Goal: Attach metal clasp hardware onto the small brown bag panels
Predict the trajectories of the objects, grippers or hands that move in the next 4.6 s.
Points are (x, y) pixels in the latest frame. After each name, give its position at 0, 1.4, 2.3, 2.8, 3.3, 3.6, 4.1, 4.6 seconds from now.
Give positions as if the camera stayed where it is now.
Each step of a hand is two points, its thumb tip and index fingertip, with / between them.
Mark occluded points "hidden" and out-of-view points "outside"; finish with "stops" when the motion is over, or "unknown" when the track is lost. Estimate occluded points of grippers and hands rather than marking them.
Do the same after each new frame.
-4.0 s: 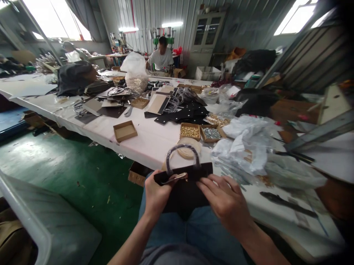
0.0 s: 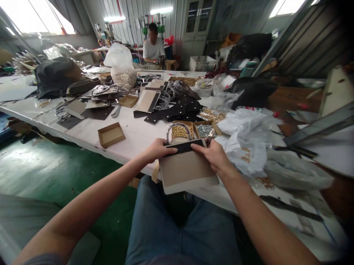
brown bag panel with wrapped handle: (187, 166) (176, 168) (178, 167) (179, 169) (183, 165) (182, 167) (180, 169) (179, 169)
small silver clasp backing plate: hidden hidden hidden hidden hidden (191, 151) (173, 150) (172, 151)
left hand: (178, 150)/(172, 150) (174, 150)/(166, 151) (175, 151)/(168, 150) (176, 152)/(169, 151) (174, 152)/(169, 151) (173, 151)/(167, 150) (171, 151)/(165, 149) (170, 151)/(165, 150)
right hand: (192, 144)/(199, 143) (183, 152)/(181, 151) (254, 154)/(249, 147) (305, 172)/(304, 170) unknown

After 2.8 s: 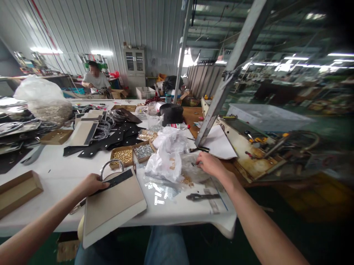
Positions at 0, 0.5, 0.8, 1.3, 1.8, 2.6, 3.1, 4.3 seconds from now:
small silver clasp backing plate: hidden hidden (109, 183) (103, 185) (102, 186) (104, 187) (105, 186) (109, 185)
left hand: (109, 184)/(101, 186) (104, 186)/(98, 187) (103, 186)/(97, 187) (101, 186)/(96, 186) (100, 186)/(96, 187) (103, 189)/(98, 186) stops

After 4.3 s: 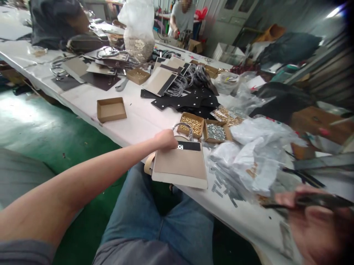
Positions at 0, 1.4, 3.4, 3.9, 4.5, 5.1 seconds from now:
dark metal hand tool: hidden hidden hidden (180, 135) (177, 139) (172, 139)

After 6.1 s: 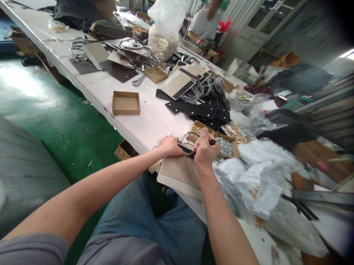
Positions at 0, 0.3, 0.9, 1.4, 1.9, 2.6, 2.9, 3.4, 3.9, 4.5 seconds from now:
brown bag panel with wrapped handle: (183, 171) (185, 172) (183, 172) (180, 172) (182, 173) (181, 170) (188, 171) (197, 182) (204, 183) (200, 174)
dark metal hand tool: (202, 149) (203, 142) (197, 143) (194, 147) (199, 146) (198, 147) (235, 154) (222, 162) (220, 163) (218, 166)
small silver clasp backing plate: hidden hidden hidden hidden hidden hidden (191, 154) (199, 161) (192, 164) (191, 161)
left hand: (187, 154)/(180, 144) (184, 155)/(179, 146) (188, 153)/(179, 145) (189, 152)/(178, 145) (189, 152)/(178, 144) (185, 151)/(179, 143) (186, 151)/(182, 143) (203, 156)/(194, 153) (192, 168)/(191, 165) (192, 165)/(191, 162)
right hand: (205, 128)/(200, 145) (208, 118)/(208, 134) (201, 117)/(202, 134) (197, 131)/(192, 146) (205, 124)/(201, 141) (200, 130)/(195, 145) (241, 129)/(234, 146) (208, 158)/(215, 156) (203, 148)/(213, 142) (230, 159)/(221, 175)

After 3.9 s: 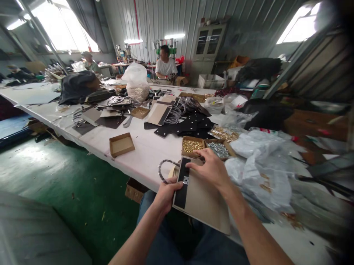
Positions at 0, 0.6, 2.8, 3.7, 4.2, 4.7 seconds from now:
brown bag panel with wrapped handle: (202, 195) (196, 187) (200, 185) (191, 182) (192, 183) hidden
dark metal hand tool: (207, 171) (197, 174) (210, 172) (189, 166) (188, 165) (200, 166)
left hand: (186, 183)/(187, 181) (185, 181)/(186, 179) (191, 174)/(190, 179) (185, 174)/(184, 183) (186, 173)/(187, 178) unknown
right hand: (189, 162)/(196, 154) (200, 166)/(204, 181) (231, 157)/(222, 172) (191, 147)/(196, 162) (186, 146)/(191, 162) (208, 147)/(209, 164)

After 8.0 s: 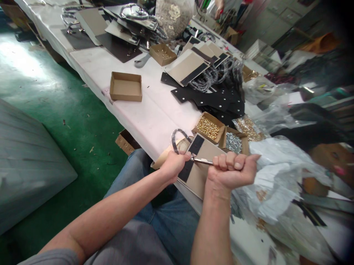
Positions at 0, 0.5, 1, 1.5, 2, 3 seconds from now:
dark metal hand tool: (218, 164) (211, 158) (210, 159) (233, 161) (219, 155) (220, 158)
right hand: (261, 154)/(238, 169) (242, 137)/(228, 157) (230, 137)/(218, 158) (265, 140)/(243, 160) (231, 134)/(218, 153) (238, 135)/(226, 156)

